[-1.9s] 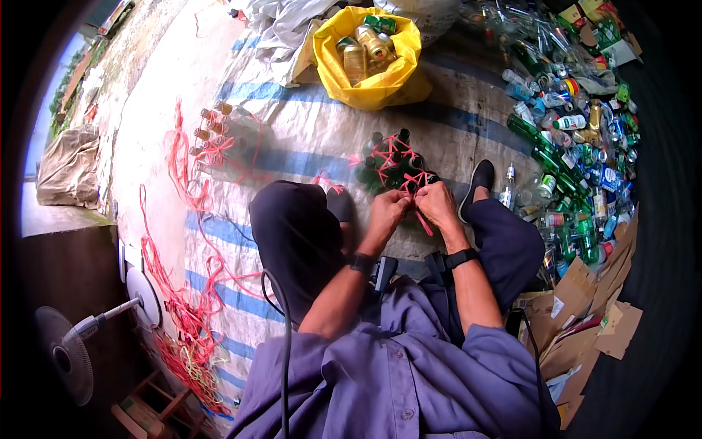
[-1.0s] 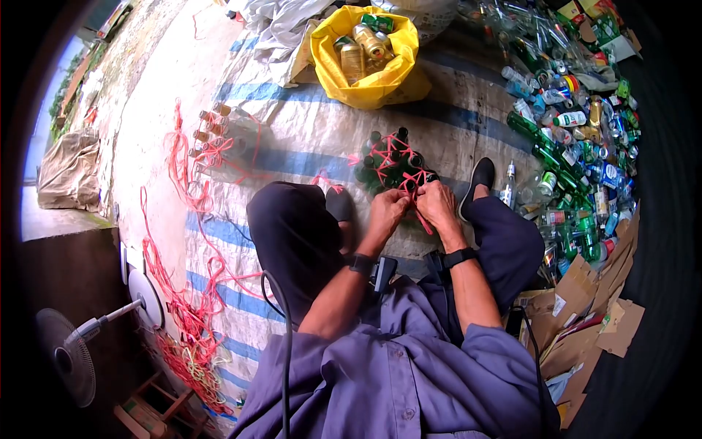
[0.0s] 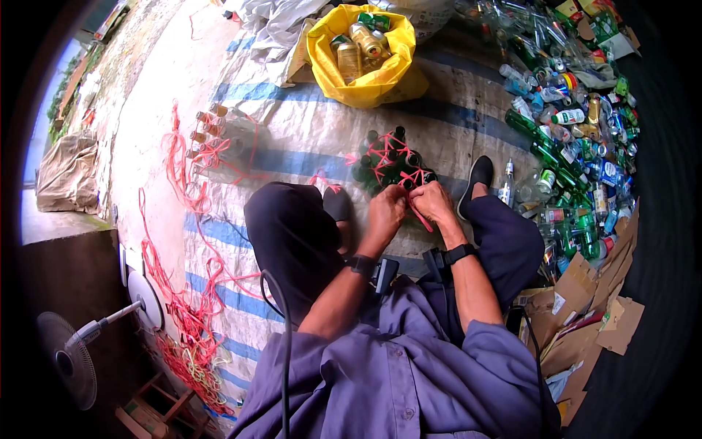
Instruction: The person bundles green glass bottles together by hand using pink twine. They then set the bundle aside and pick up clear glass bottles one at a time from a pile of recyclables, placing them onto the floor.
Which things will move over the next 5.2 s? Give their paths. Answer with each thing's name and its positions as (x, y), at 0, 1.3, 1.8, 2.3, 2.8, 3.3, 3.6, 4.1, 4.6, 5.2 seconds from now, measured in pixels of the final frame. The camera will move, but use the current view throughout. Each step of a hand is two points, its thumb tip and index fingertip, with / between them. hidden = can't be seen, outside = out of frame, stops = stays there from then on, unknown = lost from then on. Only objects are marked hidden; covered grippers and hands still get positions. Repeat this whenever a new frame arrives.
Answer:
left hand: (401, 195)/(403, 191) (405, 194)/(399, 184) (403, 195)/(397, 187) (400, 195)/(398, 184) (399, 192)/(397, 182) (400, 188)/(397, 183) (402, 187)/(398, 184) (402, 189)/(399, 185) (396, 187)/(392, 180) (360, 182)/(355, 176)
right hand: (417, 195)/(412, 192) (412, 198)/(409, 195) (410, 195)/(412, 193) (410, 194)/(411, 192) (407, 190)/(412, 190) (406, 187)/(410, 192) (408, 191)/(411, 193) (409, 191)/(411, 191) (415, 192)/(420, 187) (416, 191)/(424, 186)

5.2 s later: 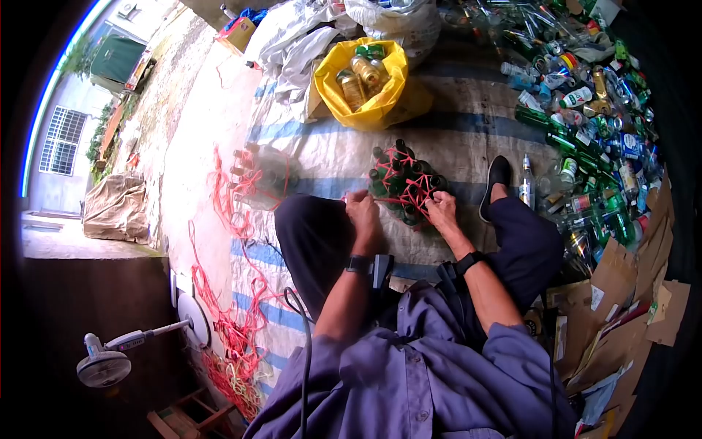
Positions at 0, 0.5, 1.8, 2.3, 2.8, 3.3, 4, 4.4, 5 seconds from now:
green glass bottle bundle tied with pink twine: (406, 183) (404, 188) (362, 175) stops
tangle of pink twine with black cord: (306, 275) (306, 275) (306, 275) (309, 274) (310, 276) (303, 276) (216, 259) (241, 265) (296, 264)
long strand of pink twine: (247, 298) (247, 298) (247, 298) (269, 263) (263, 259) (196, 248) (168, 291) (182, 317) (157, 308)
left hand: (369, 192)/(365, 187) (299, 155)/(291, 144) (323, 294)/(320, 289) (344, 289)/(338, 279) (338, 291)/(337, 288) (294, 274)/(295, 274) (204, 266)/(205, 260) (274, 275)/(275, 265) (295, 289)/(308, 288)
right hand: (426, 196)/(433, 190) (432, 193)/(441, 184) (465, 181)/(463, 182) (455, 193)/(455, 195) (450, 198)/(449, 199) (440, 198)/(438, 200) (419, 169)/(419, 164) (286, 279)/(265, 255) (281, 264)/(279, 262)

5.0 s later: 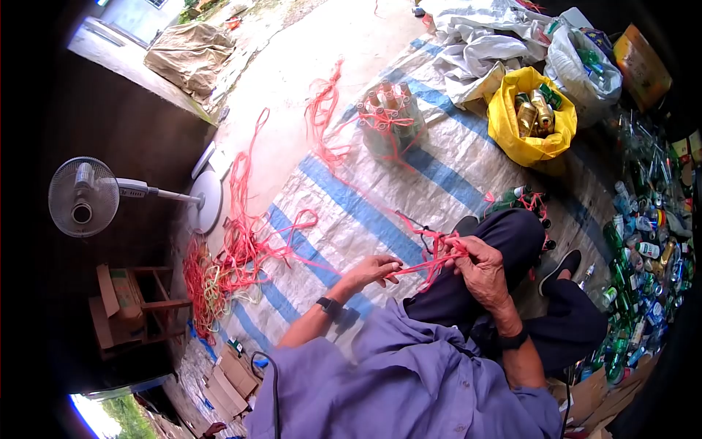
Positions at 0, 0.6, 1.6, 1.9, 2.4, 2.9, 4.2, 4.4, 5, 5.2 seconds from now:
tangle of pink twine with black cord: (439, 247) (426, 237) (407, 254) (396, 250) (357, 221) (264, 89) (341, 161) stops
long strand of pink twine: (411, 269) (416, 286) (412, 281) (412, 279) (404, 274) (396, 264) (395, 278) (396, 277) (409, 255) (413, 255)
left hand: (397, 262)/(401, 264) (430, 223)/(435, 225) (406, 246)/(408, 245) (400, 250)/(401, 252) (356, 212)/(349, 213) (286, 113)/(286, 102) (354, 277)/(351, 289) (349, 279)/(349, 289) (336, 262)/(335, 267) (329, 268)/(322, 271)
right hand: (455, 248)/(449, 242) (441, 294)/(435, 286) (443, 289)/(439, 284) (440, 286)/(434, 281) (441, 288)/(434, 282) (435, 282)/(428, 276) (435, 256)/(428, 248) (437, 250)/(429, 244) (499, 212)/(480, 209) (543, 202)/(524, 193)

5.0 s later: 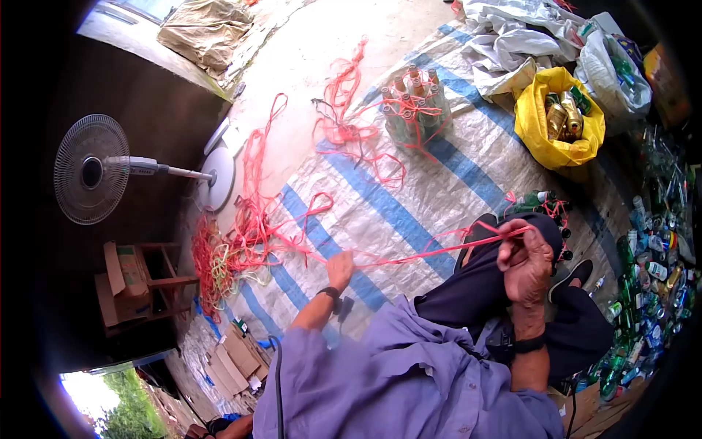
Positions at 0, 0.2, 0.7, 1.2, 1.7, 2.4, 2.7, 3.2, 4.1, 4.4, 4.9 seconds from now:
long strand of pink twine: (428, 254) (432, 255) (442, 263) (390, 289) (424, 237) (480, 245) (430, 268) (419, 281) (430, 271) (426, 265) (418, 278)
left hand: (350, 252)/(348, 256) (342, 256)/(335, 259) (355, 286)/(350, 289) (336, 315)/(331, 313) (423, 221)/(423, 221) (508, 192)/(501, 188) (461, 227)/(458, 223) (432, 228)/(430, 220) (452, 227)/(446, 232) (433, 232)/(425, 232) (410, 210)/(404, 211)
right hand: (530, 227)/(510, 221) (575, 222)/(557, 210) (583, 218)/(569, 207) (428, 270)/(429, 245) (598, 262)/(596, 248) (618, 280)/(621, 274) (609, 286)/(613, 281) (600, 278)/(605, 269) (596, 283)/(601, 272) (595, 281)/(600, 271) (592, 279)/(596, 270)

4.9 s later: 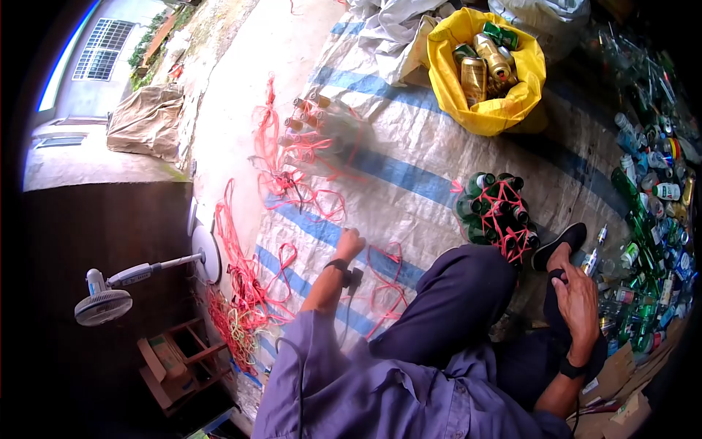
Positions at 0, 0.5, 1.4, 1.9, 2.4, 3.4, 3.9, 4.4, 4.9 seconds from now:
green glass bottle bundle tied with pink twine: (495, 213) (495, 213) (497, 206) (494, 205) (494, 209) (471, 196) (370, 208) (321, 244) (319, 243)
left hand: (360, 236)/(355, 239) (439, 209)/(439, 198) (517, 247)/(532, 218) (520, 249)/(532, 219) (513, 244)/(531, 214) (479, 224)/(492, 195) (368, 220)/(362, 203) (308, 253)/(299, 235) (306, 246)/(302, 231)
right hand: (560, 279)/(566, 265) (558, 278)/(566, 259) (566, 298)/(575, 280) (560, 295)/(569, 278) (556, 297)/(567, 289) (557, 303)/(568, 289) (555, 299)/(565, 281) (536, 285)/(546, 276) (519, 277)/(528, 269)

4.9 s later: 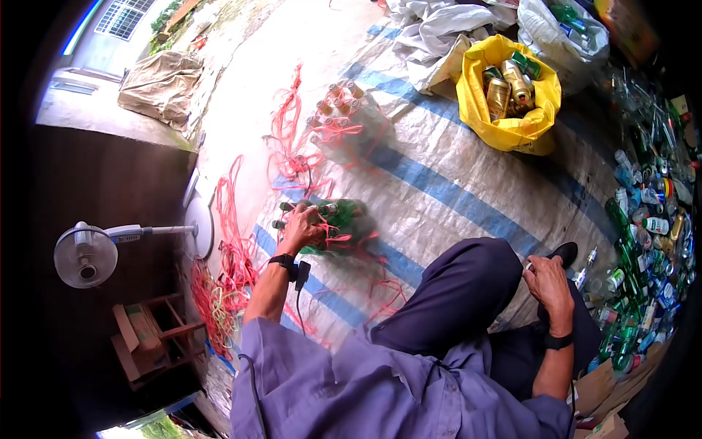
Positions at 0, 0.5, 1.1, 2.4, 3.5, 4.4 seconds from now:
green glass bottle bundle tied with pink twine: (328, 227) (329, 213) stops
left hand: (320, 225)/(317, 210) (324, 215)/(329, 199) (323, 219)/(316, 193) (405, 262)/(405, 255) (452, 252)/(455, 253) (462, 265)/(464, 247)
right hand: (526, 269)/(533, 263) (523, 267)/(529, 260) (523, 269)/(529, 262) (531, 276)/(539, 267) (534, 283)/(544, 278) (615, 352)/(623, 345)

